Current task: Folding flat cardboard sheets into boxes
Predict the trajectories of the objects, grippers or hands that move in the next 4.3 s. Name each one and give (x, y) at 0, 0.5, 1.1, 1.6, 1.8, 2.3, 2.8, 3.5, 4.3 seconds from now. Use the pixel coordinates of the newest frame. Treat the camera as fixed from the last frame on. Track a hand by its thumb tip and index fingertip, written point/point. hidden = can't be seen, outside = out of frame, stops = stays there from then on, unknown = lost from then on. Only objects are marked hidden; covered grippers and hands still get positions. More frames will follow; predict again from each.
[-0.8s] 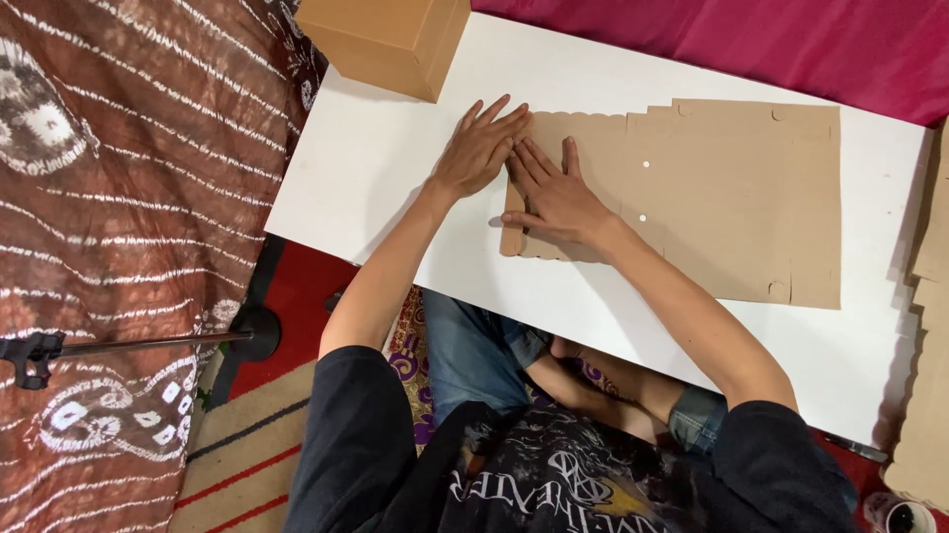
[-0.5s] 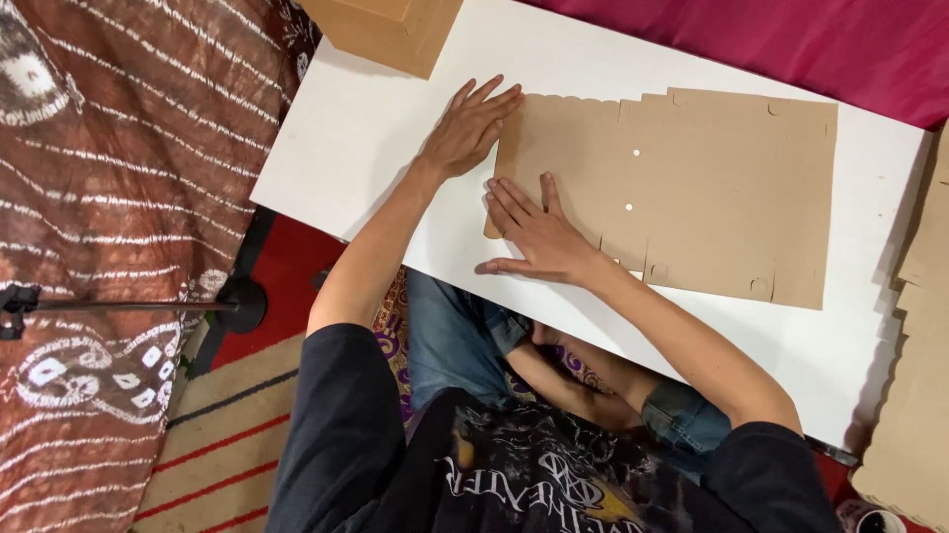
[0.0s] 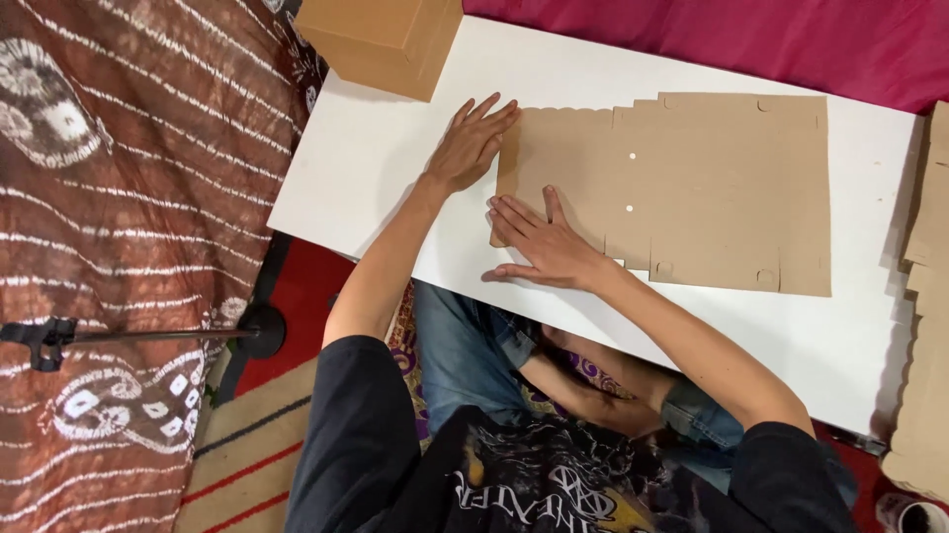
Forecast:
flat die-cut cardboard sheet: (670, 187) (662, 184) (657, 185) (656, 187) (653, 188) (651, 189) (658, 184) (663, 185) (667, 185)
right hand: (494, 272)/(488, 210) (479, 203)/(495, 143) (481, 298)/(485, 235) (482, 293)/(485, 236) (481, 292)/(484, 236) (478, 258)/(491, 202) (466, 201)/(495, 139) (470, 235)/(491, 177) (464, 202)/(491, 147)

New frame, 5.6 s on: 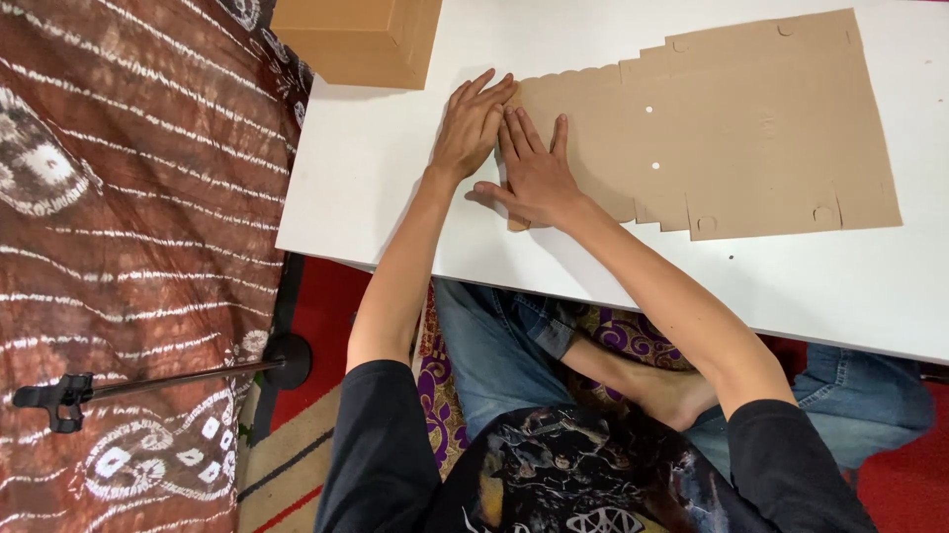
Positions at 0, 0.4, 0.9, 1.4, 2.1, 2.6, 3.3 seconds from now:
flat die-cut cardboard sheet: (697, 132) (696, 163) (708, 139) stops
left hand: (495, 106)/(516, 86) (495, 109)/(516, 87) (502, 183)/(519, 152) (504, 167)/(519, 132) (484, 156)/(511, 114) (488, 159)/(516, 129) (485, 154)/(510, 119)
right hand: (471, 188)/(499, 119) (489, 281)/(499, 210) (491, 253)/(505, 187) (502, 306)/(516, 238) (485, 249)/(507, 180) (485, 259)/(509, 196) (495, 290)/(513, 218)

